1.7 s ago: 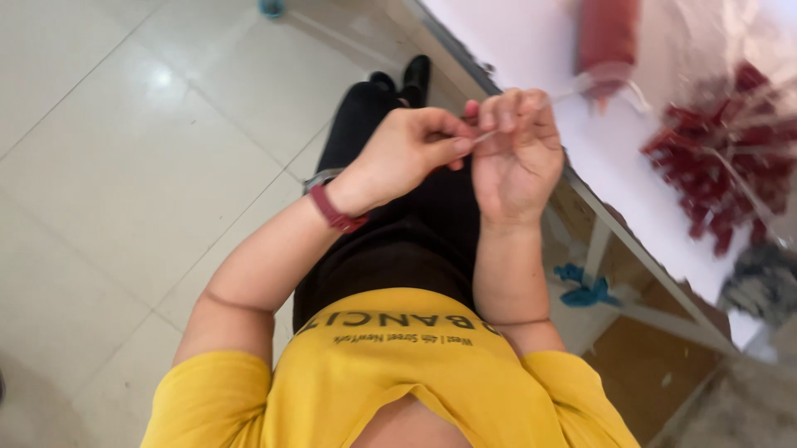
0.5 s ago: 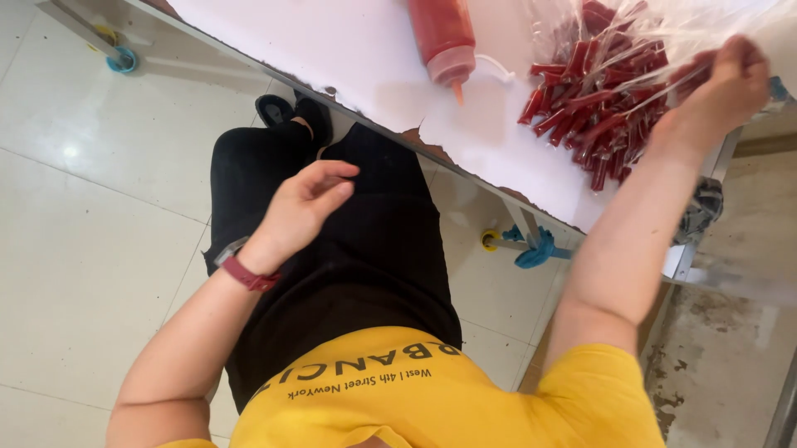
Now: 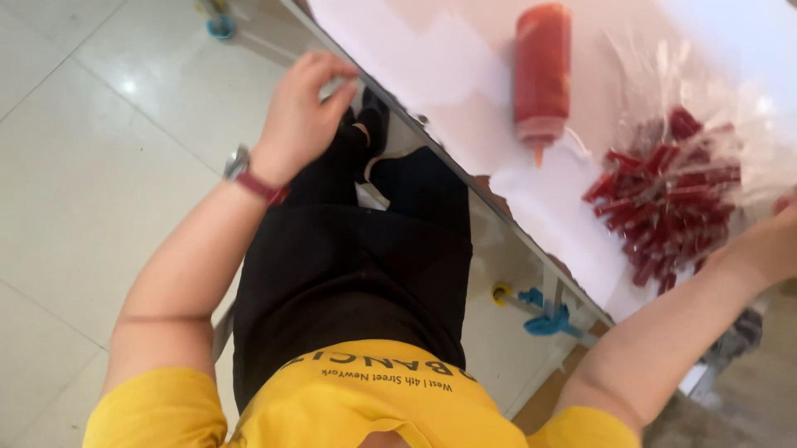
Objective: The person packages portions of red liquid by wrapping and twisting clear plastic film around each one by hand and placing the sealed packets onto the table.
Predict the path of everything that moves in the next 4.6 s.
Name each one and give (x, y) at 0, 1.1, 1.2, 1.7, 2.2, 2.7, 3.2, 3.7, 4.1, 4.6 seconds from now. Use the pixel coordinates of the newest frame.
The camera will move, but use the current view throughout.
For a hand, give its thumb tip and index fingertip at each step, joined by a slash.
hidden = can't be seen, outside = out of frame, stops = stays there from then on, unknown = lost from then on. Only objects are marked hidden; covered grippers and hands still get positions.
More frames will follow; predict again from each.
clear plastic packet of red sauce: hidden (444, 77) (433, 107) (382, 190) (389, 194) (349, 179) (333, 158) (393, 176) (385, 161) (398, 165)
left hand: (352, 89)/(350, 75) (451, 46)/(451, 41) (441, 101)/(443, 90) (361, 174)/(406, 183) (388, 199)/(405, 205) (332, 158)/(359, 168) (321, 139)/(325, 136) (396, 173)/(393, 165) (395, 177)/(392, 165) (393, 178)/(398, 161)

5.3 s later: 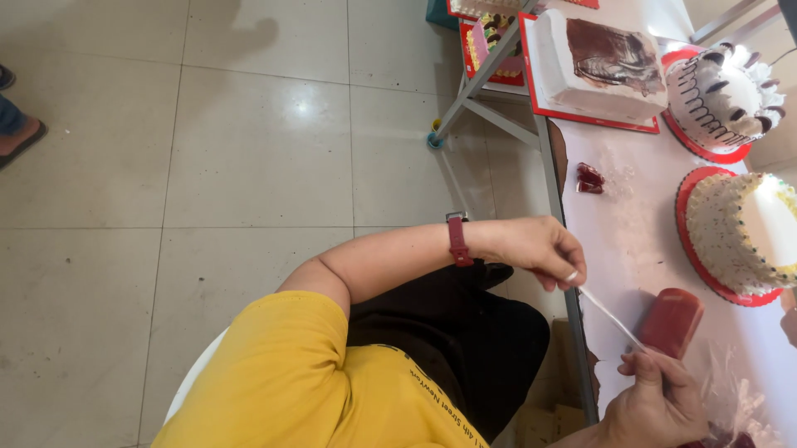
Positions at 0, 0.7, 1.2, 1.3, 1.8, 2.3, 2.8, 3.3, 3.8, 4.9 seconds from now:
clear plastic packet of red sauce: (582, 290) (567, 257) (571, 282) (573, 290) (561, 262) (572, 301) (575, 311) (584, 308) (533, 281) (575, 270)
left hand: (576, 282)/(576, 286) (567, 251)/(572, 263) (571, 278)/(568, 284) (572, 286)/(566, 294) (560, 261)/(559, 258) (569, 285)/(562, 292) (578, 306)/(561, 293) (560, 303)/(576, 297) (566, 277)/(571, 278) (569, 265)/(576, 254)
right hand: (642, 355)/(645, 360) (558, 259)/(573, 258) (576, 285)/(577, 287) (574, 291)/(575, 292) (557, 279)/(558, 278) (617, 342)/(600, 338) (662, 329)/(647, 325) (659, 331)/(648, 329) (579, 286)/(563, 282) (573, 284)/(579, 281)

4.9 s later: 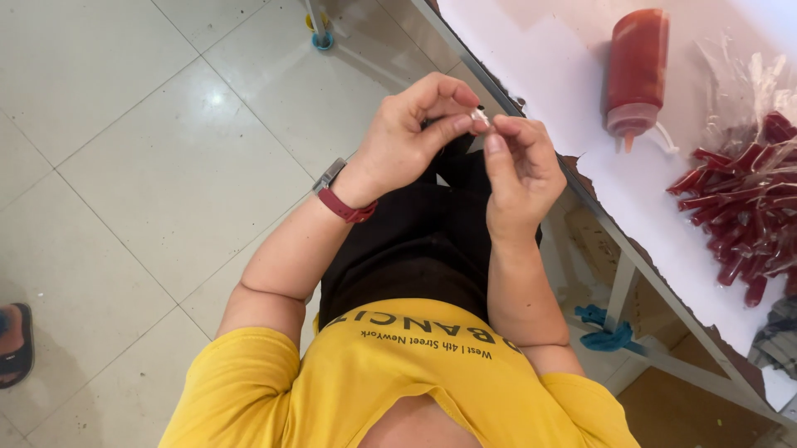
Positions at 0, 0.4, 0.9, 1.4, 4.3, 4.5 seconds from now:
clear plastic packet of red sauce: (479, 121) (477, 137) (475, 142) (506, 157) hidden hidden
left hand: (467, 121)/(469, 102) (471, 121)/(463, 112) (476, 121)/(479, 124) (494, 164)/(497, 162) outside unknown
right hand: (488, 135)/(492, 128) (484, 140)/(483, 140) (509, 146)/(501, 142) (560, 139)/(552, 138) outside (696, 170)/(721, 153)

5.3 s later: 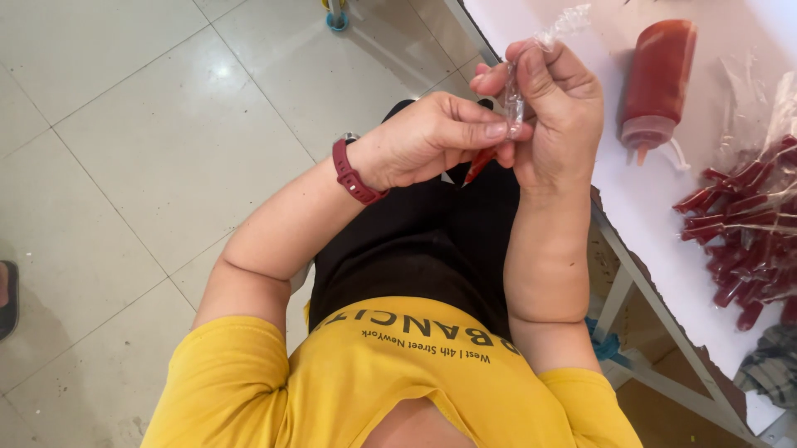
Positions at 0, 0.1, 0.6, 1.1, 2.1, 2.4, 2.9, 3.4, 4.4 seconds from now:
clear plastic packet of red sauce: (501, 134) (502, 140) (512, 121) (433, 100) (478, 126) (493, 144) (485, 166) (478, 133) (516, 118)
left hand: (496, 127)/(522, 134) (502, 134)/(522, 143) (503, 115)/(519, 130) (429, 83)/(438, 94) (480, 125)/(481, 123) (503, 138)/(502, 139) (485, 163)/(493, 153) (471, 130)/(478, 133) (507, 113)/(529, 120)
right hand: (538, 52)/(517, 53) (549, 52)/(528, 59) (612, 38)/(559, 52) (468, 103)/(437, 110) (505, 140)/(475, 141) (507, 170)/(530, 137) (467, 172)/(466, 161) (598, 112)/(609, 103) (509, 122)/(517, 118)

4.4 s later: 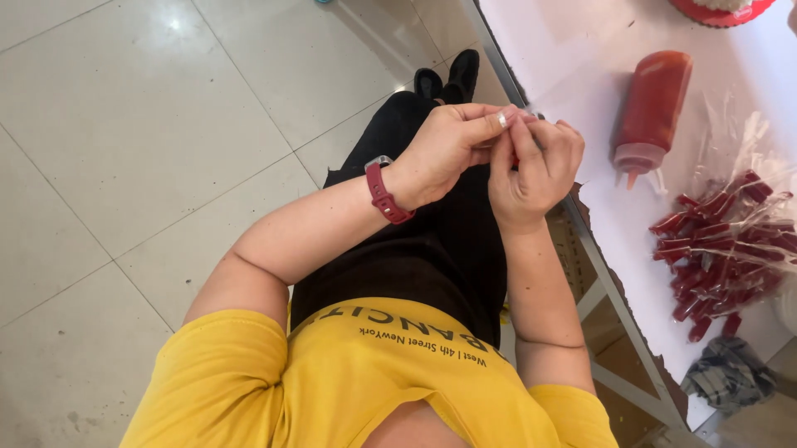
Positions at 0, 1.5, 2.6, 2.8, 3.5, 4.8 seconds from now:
clear plastic packet of red sauce: (513, 119) (523, 166) (459, 164) (487, 143) (495, 125) (535, 163)
left hand: (504, 114)/(524, 122) (520, 152)/(494, 152) (489, 122)/(496, 117) (491, 117)/(497, 112) (495, 114)/(512, 90) (518, 170)/(522, 170)
right hand: (506, 123)/(514, 120) (610, 186)/(570, 191) (514, 136)/(493, 135) (531, 133)/(533, 116) (506, 128)/(516, 127) (624, 144)/(611, 142)

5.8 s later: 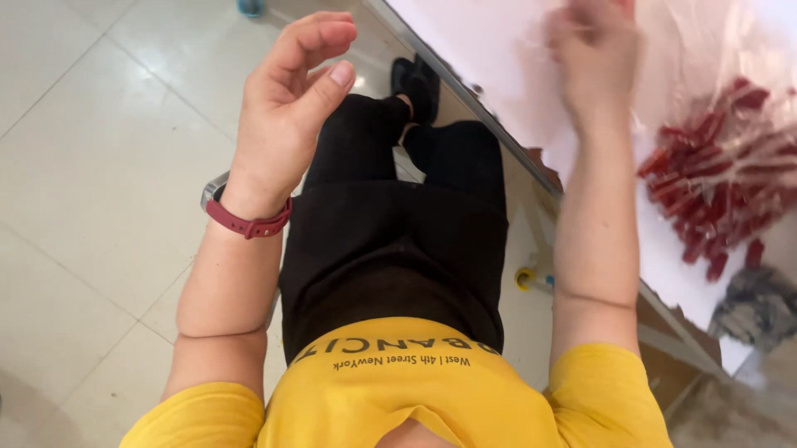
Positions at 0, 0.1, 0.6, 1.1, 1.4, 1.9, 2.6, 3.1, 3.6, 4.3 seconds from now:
clear plastic packet of red sauce: hidden hidden outside (364, 101) (370, 134) (392, 142) (365, 106) (375, 106) (396, 143) (427, 192)
left hand: (348, 71)/(350, 33) (316, 57)/(314, 17) (289, 47)/(294, 22) (337, 60)/(366, 49) (367, 110)/(392, 116) (388, 130)/(411, 144) (363, 84)/(373, 91) (382, 99)/(392, 98) (378, 144)/(372, 144) (429, 206)/(432, 204)
right hand: (572, 28)/(580, 18) outside outside (367, 50)/(364, 30) (385, 85)/(374, 81) (441, 55)/(413, 65) (412, 129)/(352, 112) (383, 145)/(390, 136) (410, 149)/(411, 140) (480, 170)/(497, 173)

